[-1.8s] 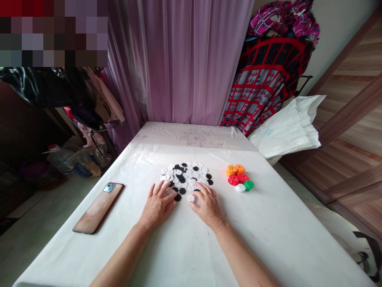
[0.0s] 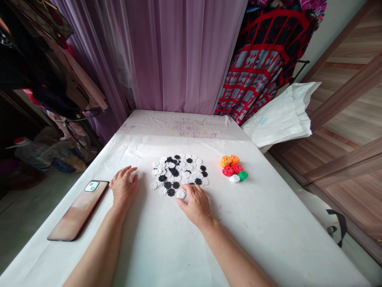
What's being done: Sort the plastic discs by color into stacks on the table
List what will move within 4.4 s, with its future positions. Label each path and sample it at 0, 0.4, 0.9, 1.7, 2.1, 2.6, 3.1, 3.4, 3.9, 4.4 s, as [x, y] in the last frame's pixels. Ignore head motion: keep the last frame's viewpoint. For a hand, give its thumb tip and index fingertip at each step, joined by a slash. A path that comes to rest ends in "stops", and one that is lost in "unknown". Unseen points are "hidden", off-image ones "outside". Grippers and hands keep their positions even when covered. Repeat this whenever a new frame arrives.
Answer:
white plastic disc: [181, 194] [183, 194] [210, 186] [209, 188] hidden hidden hidden hidden hidden hidden
white plastic disc: [205, 182] [205, 182] [205, 182] [218, 190] [211, 187] [210, 187] [209, 187] [209, 188] hidden hidden
white plastic disc: hidden hidden hidden hidden hidden hidden [198, 181] [218, 183] [212, 186] [210, 187]
black plastic disc: [198, 181] [198, 181] [198, 181] [198, 181] [198, 181] [195, 187] [191, 194] stops
right hand: [181, 197]/[180, 188] [185, 196]/[183, 188] [211, 189]/[211, 182] [213, 189]/[215, 183] [213, 189]/[214, 183] [195, 191]/[191, 187] [197, 182]/[196, 178] [210, 182]/[213, 176] [213, 189]/[213, 182] [222, 194]/[217, 191]

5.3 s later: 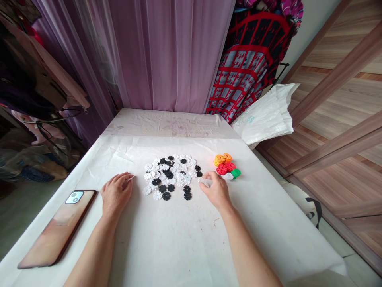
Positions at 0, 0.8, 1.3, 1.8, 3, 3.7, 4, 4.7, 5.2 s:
white plastic disc: hidden hidden [193, 173] [195, 174] [206, 187] hidden hidden hidden hidden
white plastic disc: hidden hidden hidden hidden hidden hidden [194, 171] [205, 175] [206, 186]
right hand: [202, 183]/[204, 178] [205, 188]/[204, 181] [202, 185]/[200, 178] [197, 178]/[196, 171] [218, 192]/[213, 191] [198, 177]/[193, 172] [195, 177]/[192, 176] [203, 180]/[201, 175] [209, 189]/[207, 185]

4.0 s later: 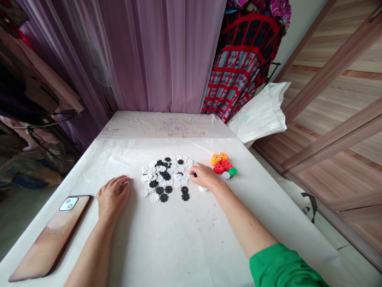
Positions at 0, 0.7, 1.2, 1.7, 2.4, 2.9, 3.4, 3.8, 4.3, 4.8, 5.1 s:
white plastic disc: [192, 171] [203, 175] [204, 186] [204, 187] [203, 187] hidden hidden hidden hidden hidden hidden
white plastic disc: hidden hidden hidden [191, 175] [206, 178] [204, 186] hidden hidden hidden hidden hidden
white plastic disc: hidden hidden hidden hidden hidden hidden hidden [188, 175] [206, 185] [202, 188] hidden
right hand: [193, 177]/[190, 177] [200, 180]/[198, 175] [207, 189]/[205, 185] [193, 181]/[188, 175] [204, 182]/[202, 178] [206, 188]/[205, 185] [193, 179]/[186, 174] [190, 179]/[188, 175] [208, 188]/[206, 184] [200, 181]/[195, 178] [185, 186]/[184, 180]

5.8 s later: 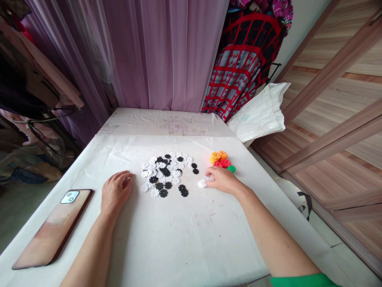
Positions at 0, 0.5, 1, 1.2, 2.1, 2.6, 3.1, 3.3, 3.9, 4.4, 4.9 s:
white plastic disc: [208, 179] [202, 183] [204, 183] [203, 183] hidden hidden hidden hidden hidden hidden hidden
white plastic disc: hidden hidden hidden [176, 180] [176, 181] [206, 180] [202, 184] [203, 183] [195, 177] stops
black plastic disc: [194, 166] [194, 166] [194, 166] [194, 166] [194, 166] [194, 166] [194, 166] [194, 166] [194, 166] [194, 166] [201, 171]
right hand: [207, 182]/[206, 178] [206, 182]/[204, 177] [211, 190]/[205, 181] [211, 189]/[203, 179] [174, 184]/[177, 179] [207, 182]/[207, 179] [207, 183]/[206, 175] [206, 188]/[204, 172] [198, 182]/[197, 166] [197, 165]/[195, 163] [201, 170]/[199, 171]

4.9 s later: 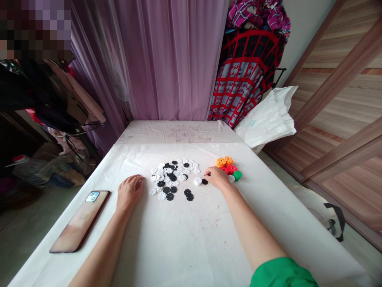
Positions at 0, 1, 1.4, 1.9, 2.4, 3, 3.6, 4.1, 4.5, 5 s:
white plastic disc: [197, 171] [197, 171] [201, 175] [198, 181] [198, 181] [198, 181] [198, 181] [198, 181] [198, 181] hidden
white plastic disc: hidden hidden hidden hidden [195, 166] [197, 165] [205, 174] [203, 189] [203, 190] [200, 180]
right hand: [207, 176]/[205, 177] [198, 175]/[197, 169] [200, 180]/[198, 175] [201, 184]/[197, 175] [196, 183]/[194, 174] [196, 168]/[196, 163] [201, 177]/[200, 173] [207, 183]/[206, 181] [204, 192]/[204, 190] [202, 183]/[203, 180]

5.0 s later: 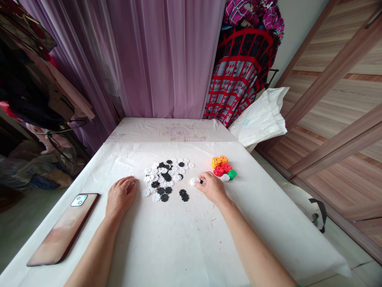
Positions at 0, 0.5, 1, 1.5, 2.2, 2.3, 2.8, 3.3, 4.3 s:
white plastic disc: [191, 166] [191, 166] [191, 166] [191, 166] [192, 164] [192, 164] [198, 173] [195, 178] [194, 180]
right hand: [197, 183]/[198, 179] [196, 191]/[191, 188] [195, 189]/[192, 188] [201, 185]/[199, 187] [193, 168]/[192, 163] [191, 168]/[192, 164] [196, 176]/[196, 173] [196, 181]/[195, 177] [191, 184]/[193, 178]

